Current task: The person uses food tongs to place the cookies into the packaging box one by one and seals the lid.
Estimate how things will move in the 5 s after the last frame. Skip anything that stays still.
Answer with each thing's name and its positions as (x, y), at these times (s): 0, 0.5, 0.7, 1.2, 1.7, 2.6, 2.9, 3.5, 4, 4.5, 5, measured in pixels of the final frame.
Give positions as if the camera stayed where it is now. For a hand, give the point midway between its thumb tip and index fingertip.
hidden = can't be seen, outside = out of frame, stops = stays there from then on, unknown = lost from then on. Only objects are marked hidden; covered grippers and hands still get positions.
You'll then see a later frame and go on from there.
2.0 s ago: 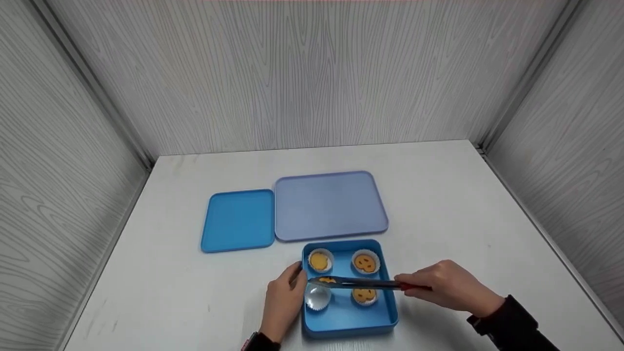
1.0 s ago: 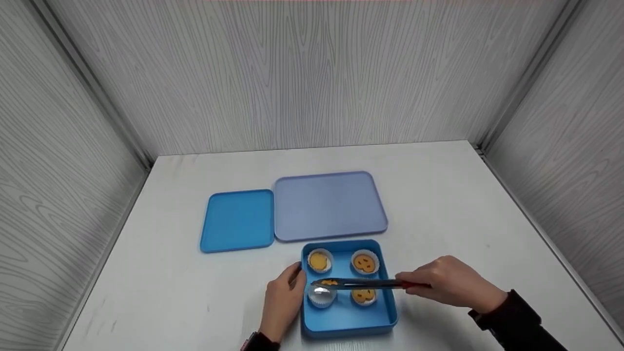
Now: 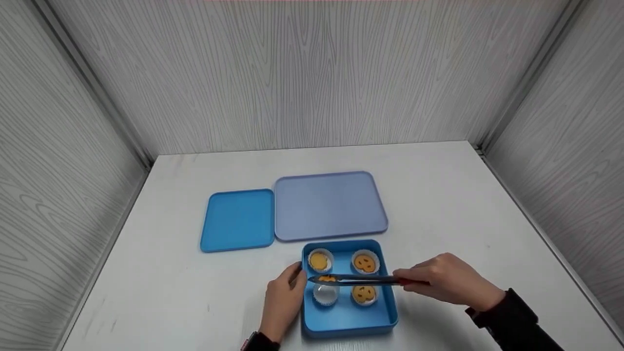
metal tongs with red handles: (372, 280) (372, 279) (373, 282) (372, 285) (377, 280) (390, 290) (390, 287) (389, 282) (390, 280) (400, 268) (414, 234)
golden round cookie: (327, 279) (327, 288) (327, 290) (329, 296) (329, 295) (330, 296) (329, 293) (330, 285) stops
right hand: (395, 280) (396, 280) (396, 282) (395, 284) (400, 280) (415, 289) (415, 286) (414, 282) (414, 281) (423, 270) (437, 248)

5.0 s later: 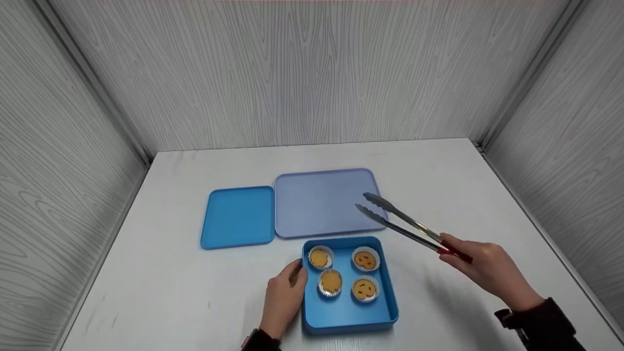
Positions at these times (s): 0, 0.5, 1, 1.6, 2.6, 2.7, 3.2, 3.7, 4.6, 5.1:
metal tongs with red handles: (415, 231) (437, 217) (434, 219) (423, 222) (428, 233) stops
blue square box lid: (239, 217) (239, 217) (239, 217) (239, 217) (239, 217) (239, 217) (239, 217) (238, 217) (233, 221) (227, 223)
right hand: (438, 244) (444, 235) (441, 236) (426, 234) (425, 220) stops

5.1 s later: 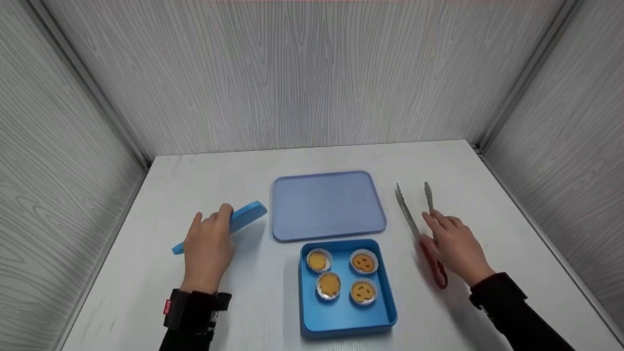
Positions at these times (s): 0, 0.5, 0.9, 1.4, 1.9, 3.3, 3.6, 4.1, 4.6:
blue square box lid: (224, 226) (254, 218) (292, 220) (321, 223) (334, 222) (343, 258) (345, 267) (346, 274) (346, 277)
left hand: (224, 217) (251, 202) (292, 203) (323, 211) (310, 200) (300, 242) (302, 252) (304, 257) (305, 261)
right hand: (418, 221) (401, 219) (374, 225) (360, 223) (370, 227) (373, 240) (372, 248) (373, 254) (376, 257)

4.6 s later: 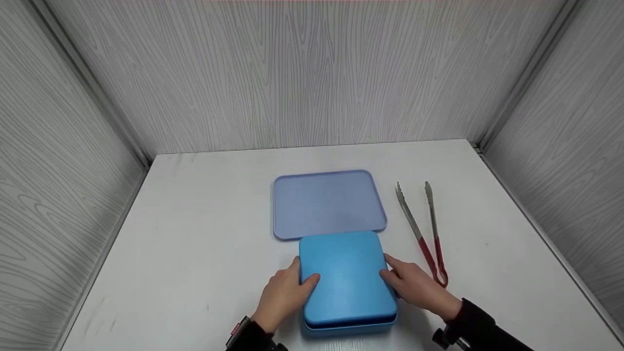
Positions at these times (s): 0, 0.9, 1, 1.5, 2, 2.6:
left hand: (306, 261) (304, 261) (301, 257) (301, 237) (301, 236) unknown
right hand: (376, 256) (376, 261) (376, 260) (373, 239) (372, 236) unknown

